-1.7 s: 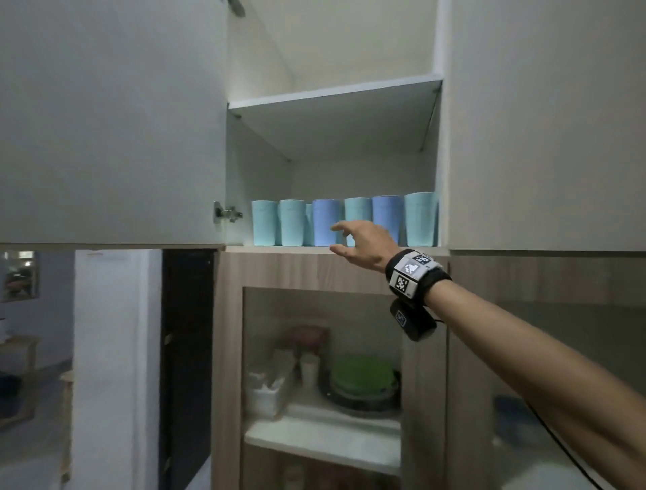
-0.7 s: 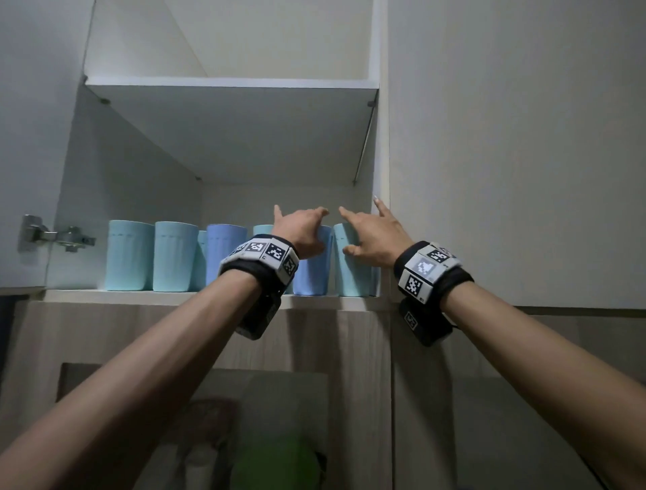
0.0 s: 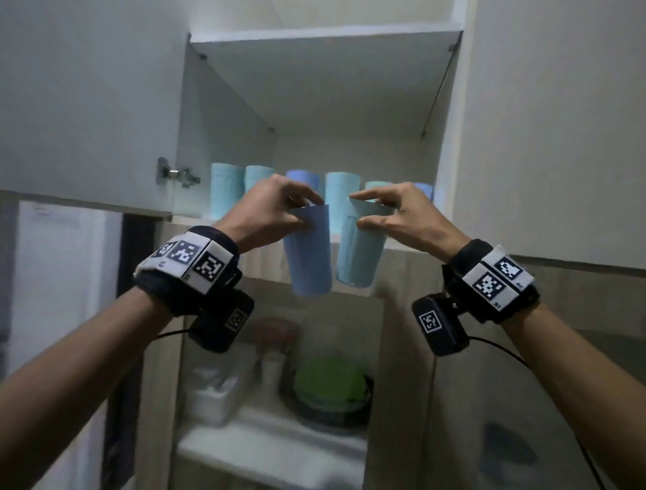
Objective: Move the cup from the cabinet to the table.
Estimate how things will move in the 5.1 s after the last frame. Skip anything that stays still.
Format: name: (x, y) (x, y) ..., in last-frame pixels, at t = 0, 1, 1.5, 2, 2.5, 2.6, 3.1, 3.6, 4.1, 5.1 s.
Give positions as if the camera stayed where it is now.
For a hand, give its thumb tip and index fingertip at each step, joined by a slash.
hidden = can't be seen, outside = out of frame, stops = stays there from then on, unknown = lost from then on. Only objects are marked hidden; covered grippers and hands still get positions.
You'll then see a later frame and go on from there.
blue plastic cup: (303, 184) (303, 184) (303, 184) (303, 184) (303, 184) (303, 184) (303, 184) (303, 184) (304, 199) outside
teal plastic cup: (341, 197) (341, 197) (341, 197) (341, 197) (341, 197) (341, 197) (341, 197) (341, 197) (339, 201) outside

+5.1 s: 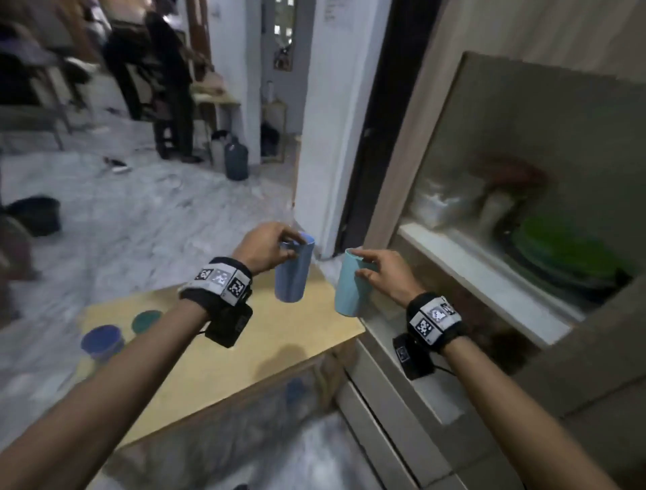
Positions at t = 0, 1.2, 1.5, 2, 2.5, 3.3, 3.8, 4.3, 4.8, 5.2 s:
blue plastic cup: (294, 269) (201, 310) (204, 309) stops
teal plastic cup: (352, 284) (235, 305) stops
teal plastic cup: outside outside outside outside outside outside outside outside (280, 250) (277, 285)
teal plastic cup: outside outside outside outside outside outside outside outside (341, 257) (310, 286)
left hand: (296, 257)/(304, 247) (191, 316)/(197, 318) (193, 320)/(200, 319) (232, 286)/(233, 275) (422, 122)/(423, 103) outside outside outside (280, 249)/(278, 240) (276, 289)/(278, 283)
right hand: (357, 275)/(350, 253) (241, 308)/(236, 308) (242, 308)/(237, 308) (267, 292)/(269, 277) (487, 146)/(507, 112) outside outside outside (348, 250)/(341, 237) (318, 288)/(315, 286)

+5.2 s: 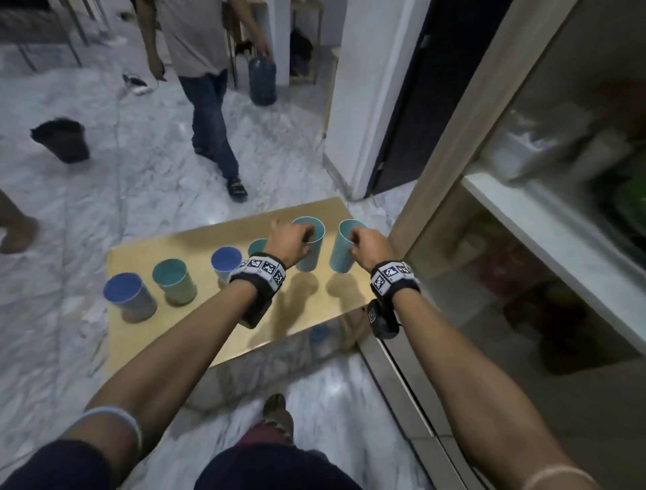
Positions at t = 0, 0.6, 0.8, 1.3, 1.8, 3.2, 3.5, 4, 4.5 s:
teal plastic cup: (346, 247) (329, 244) stops
left hand: (307, 248)/(309, 241) (297, 253)/(301, 251) (295, 254)/(301, 254) (296, 255)/(302, 251) (326, 226)/(325, 212) outside outside outside unknown
right hand: (355, 249)/(352, 246) (337, 247)/(333, 246) (336, 246)/(330, 246) (334, 243)/(327, 241) (348, 229)/(351, 215) unknown

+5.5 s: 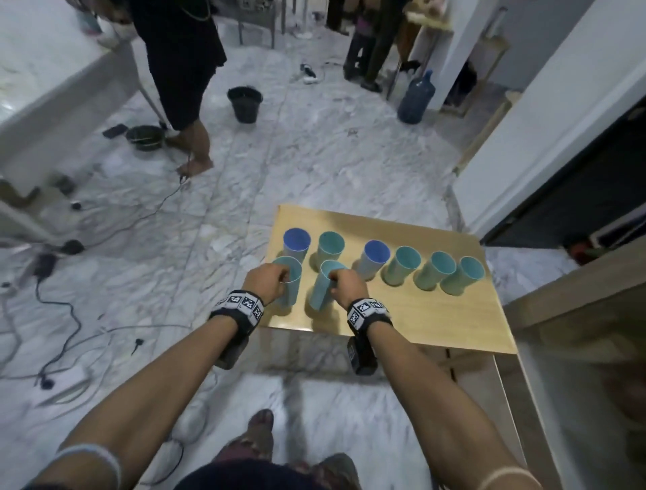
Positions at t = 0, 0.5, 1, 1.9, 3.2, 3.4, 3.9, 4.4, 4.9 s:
teal plastic cup: hidden hidden hidden hidden hidden hidden outside (434, 272) (362, 295)
teal plastic cup: hidden hidden hidden hidden hidden hidden hidden (504, 307) (412, 297)
left hand: (279, 286)/(285, 282) (282, 294)/(284, 295) (324, 276)/(325, 251) unknown
right hand: (338, 290)/(332, 288) (330, 304)/(325, 305) (353, 278)/(367, 254) unknown

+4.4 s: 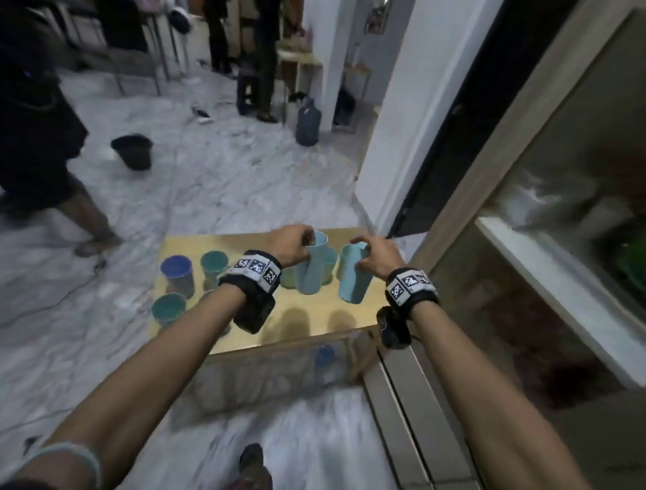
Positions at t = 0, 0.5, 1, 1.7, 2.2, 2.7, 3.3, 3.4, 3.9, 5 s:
teal plastic cup: (311, 263) (262, 296) (263, 298) (258, 301) stops
teal plastic cup: (354, 273) (294, 285) (293, 284) (313, 279) stops
teal plastic cup: outside outside outside outside outside outside outside outside outside (355, 288)
left hand: (307, 254)/(311, 246) (255, 296)/(263, 293) (253, 308)/(260, 303) (297, 291)/(294, 272) (548, 207)/(551, 171) unknown
right hand: (360, 268)/(353, 244) (306, 293)/(303, 289) (300, 297)/(295, 297) (317, 278)/(323, 267) (601, 205)/(627, 178) unknown

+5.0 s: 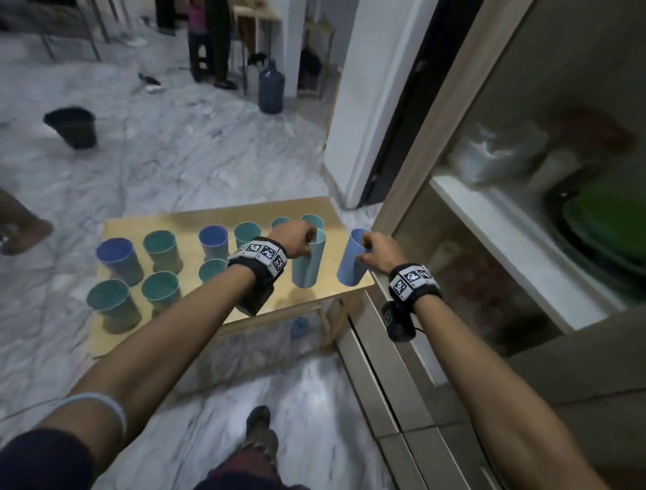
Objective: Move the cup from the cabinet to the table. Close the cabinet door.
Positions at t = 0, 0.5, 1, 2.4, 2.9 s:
teal plastic cup: (308, 259) (295, 248) (293, 257) hidden hidden
blue plastic cup: (354, 258) (330, 251) (324, 252) (306, 223) hidden
left hand: (310, 256)/(308, 247) (291, 250)/(294, 248) (289, 266)/(292, 265) outside unknown
right hand: (361, 261)/(366, 254) (336, 259)/(336, 255) (329, 259)/(325, 257) outside outside

